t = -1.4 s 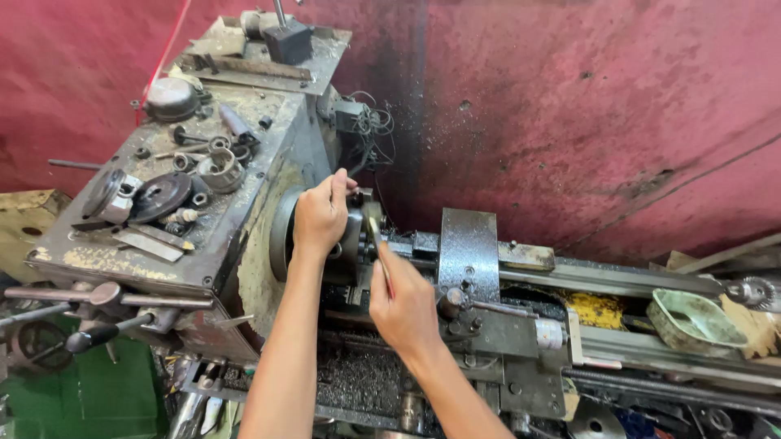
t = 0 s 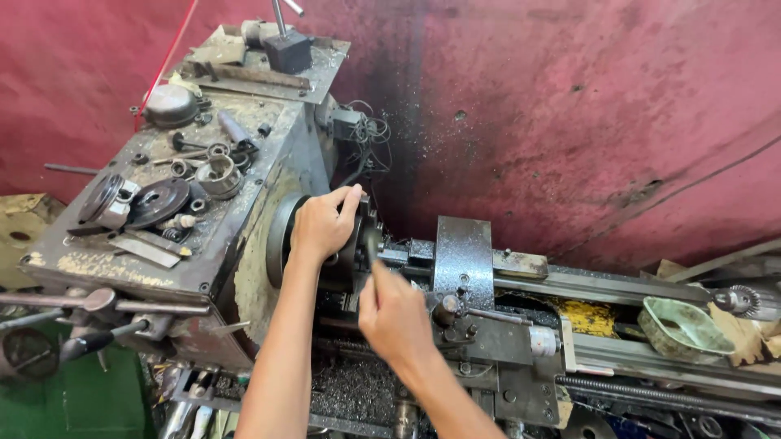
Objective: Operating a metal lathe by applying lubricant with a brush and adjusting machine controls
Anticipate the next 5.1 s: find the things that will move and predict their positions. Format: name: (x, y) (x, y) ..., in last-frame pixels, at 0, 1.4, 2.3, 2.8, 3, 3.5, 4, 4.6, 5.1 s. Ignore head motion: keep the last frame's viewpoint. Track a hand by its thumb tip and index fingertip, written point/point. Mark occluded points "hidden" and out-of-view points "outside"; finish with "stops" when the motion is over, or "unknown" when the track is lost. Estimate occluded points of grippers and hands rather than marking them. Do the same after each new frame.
paintbrush with red-tipped wooden handle: (373, 261) (379, 248) (383, 253) (378, 308) (397, 305) (406, 286) (438, 237) (432, 245) (389, 301)
left hand: (356, 190)/(362, 198) (358, 189)/(368, 195) (344, 183)/(372, 197) (367, 196)/(370, 207) (368, 197)/(369, 207) (376, 191)/(364, 206) (377, 188)/(368, 203) (360, 321)/(361, 299) (378, 204)/(374, 202)
right hand: (367, 283)/(365, 260) (379, 265)/(372, 250) (378, 272)/(381, 242) (376, 329)/(378, 303) (395, 322)/(397, 295) (403, 303)/(404, 278) (436, 249)/(435, 233) (430, 257)/(428, 240) (385, 312)/(385, 289)

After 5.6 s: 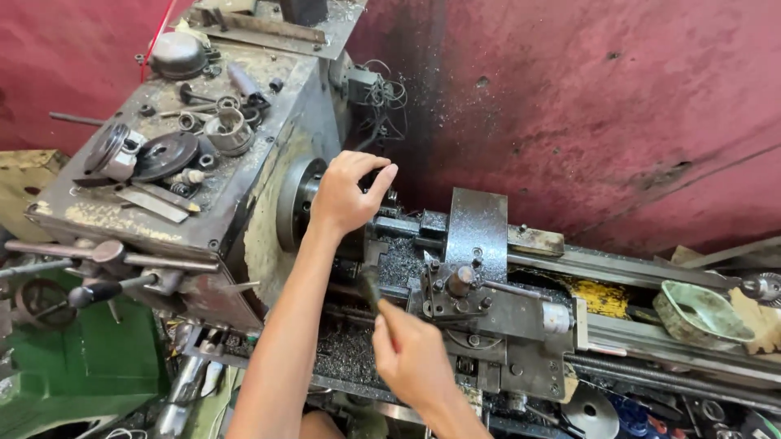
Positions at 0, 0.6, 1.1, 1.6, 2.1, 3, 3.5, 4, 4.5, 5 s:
paintbrush with red-tipped wooden handle: (378, 307) (393, 285) (395, 268) (390, 262) (386, 271) (393, 279) (388, 293) (389, 302) (390, 286) (391, 264)
left hand: (392, 171)/(390, 169) (390, 171)/(389, 168) (384, 166)/(387, 170) (380, 166)/(383, 172) (383, 168)/(385, 169) (385, 170)/(384, 165) (388, 172)/(384, 165) (388, 172)/(384, 166) (385, 169)/(384, 168) (369, 162)/(382, 164)
right hand: (377, 326)/(370, 304) (387, 297)/(384, 270) (389, 285)/(392, 260) (381, 285)/(380, 259) (379, 286)/(384, 262) (384, 293)/(387, 266) (384, 306)/(385, 279) (383, 313)/(383, 290) (383, 302)/(387, 273) (381, 279)/(394, 248)

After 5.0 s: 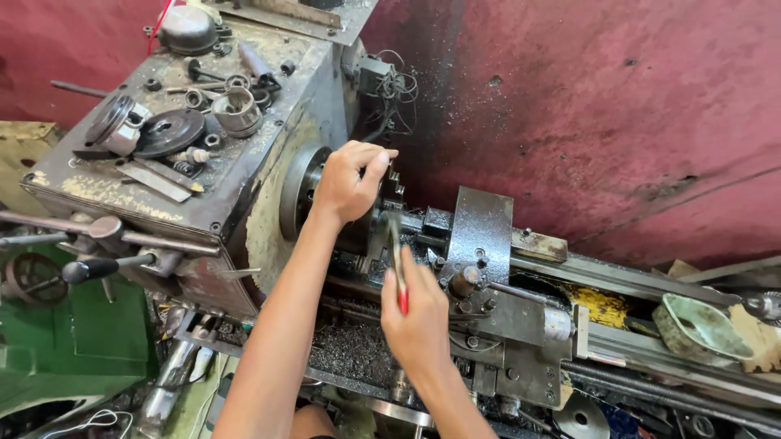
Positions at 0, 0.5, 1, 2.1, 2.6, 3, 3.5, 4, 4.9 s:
paintbrush with red-tipped wooden handle: (398, 261) (393, 266) (378, 236) (367, 191) (371, 230) (356, 295) (345, 284) (346, 259) (340, 292)
left hand: (384, 154)/(396, 158) (354, 145)/(377, 124) (336, 138)/(360, 114) (316, 98)/(348, 106) (351, 112)/(375, 132) (405, 152)/(389, 165) (407, 153)/(406, 148) (409, 145)/(400, 152) (410, 144)/(401, 150)
right hand: (387, 275)/(402, 245) (384, 279)/(388, 254) (381, 261)/(372, 229) (370, 212)/(368, 195) (386, 255)/(366, 228) (370, 319)/(351, 295) (358, 301)/(338, 277) (353, 279)/(347, 261) (349, 319)/(335, 292)

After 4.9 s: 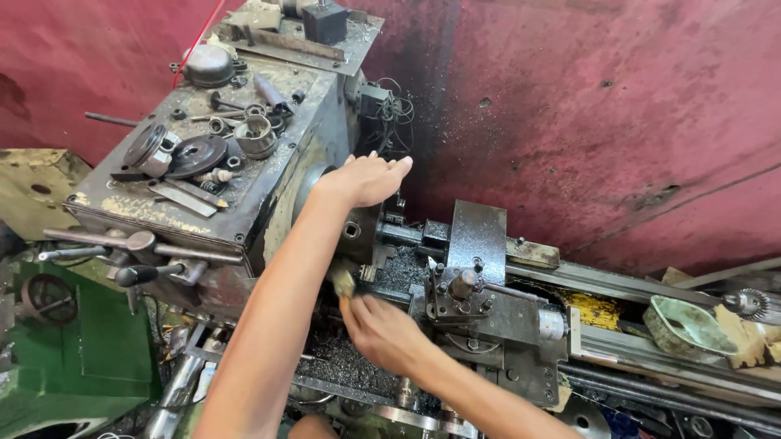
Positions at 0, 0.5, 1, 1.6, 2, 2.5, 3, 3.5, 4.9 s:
paintbrush with red-tipped wooden handle: (348, 298) (343, 269) (348, 263) (354, 279) (367, 249) (381, 258) (386, 320) (478, 226) (394, 193)
round metal lathe chuck: (356, 221) (359, 220) (359, 219) (356, 222) (356, 222) (356, 225) (353, 223) (348, 219) (337, 223)
left hand: (408, 160)/(400, 166) (411, 157)/(393, 167) (419, 161)/(399, 168) (414, 170)/(404, 166) (417, 170)/(408, 170) (406, 174)/(403, 193) (396, 192)/(405, 178) (400, 194)/(402, 181) (347, 275)/(364, 277)
right hand: (357, 322)/(343, 297) (345, 290)/(345, 281) (352, 286)/(354, 279) (352, 311)/(349, 280) (371, 273)/(362, 243) (378, 272)/(377, 239) (381, 342)/(378, 312) (477, 240)/(475, 214) (395, 195)/(383, 187)

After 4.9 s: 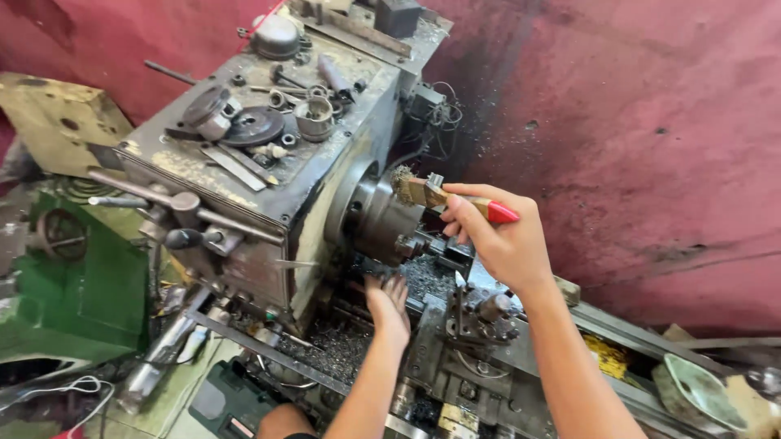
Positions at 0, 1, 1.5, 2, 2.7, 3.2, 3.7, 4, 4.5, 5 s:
paintbrush with red-tipped wooden handle: (454, 201) (427, 175) (445, 175) (446, 176) (426, 192) (407, 201) (450, 194) (464, 174) (459, 172) (451, 175)
round metal lathe chuck: (389, 219) (390, 219) (393, 216) (398, 217) (399, 201) (394, 196) (406, 208) (416, 211) stops
left hand: (369, 270)/(382, 274) (410, 243)/(383, 249) (409, 240)/(384, 245) (452, 269)/(442, 260) (463, 274)/(433, 270) (461, 276)/(434, 271) (452, 274)/(435, 271) stops
right hand: (455, 203)/(443, 192) (425, 177)/(423, 171) (445, 178)/(441, 170) (443, 174)/(434, 172) (427, 194)/(415, 191) (410, 204)/(402, 201) (453, 194)/(445, 190) (466, 173)/(457, 166) (462, 171)/(455, 166) (452, 174)/(443, 170)

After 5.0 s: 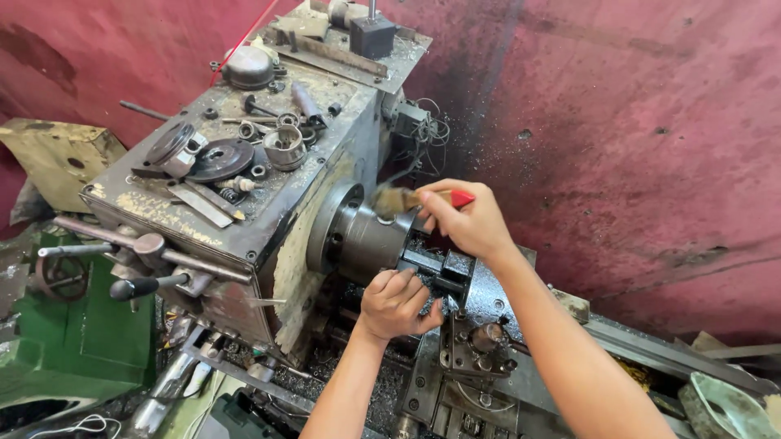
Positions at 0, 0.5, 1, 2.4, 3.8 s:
paintbrush with red-tipped wooden handle: (423, 199) (417, 185) (440, 186) (406, 200) (463, 218)
left hand: (438, 300)/(420, 299) (438, 297)/(420, 297) (438, 296)/(419, 298) (429, 319)/(411, 320) (429, 329)/(407, 328)
right hand: (424, 199)/(415, 194) (418, 186)/(412, 182) (442, 179)/(435, 183) (404, 198)/(399, 202) (459, 215)/(461, 219)

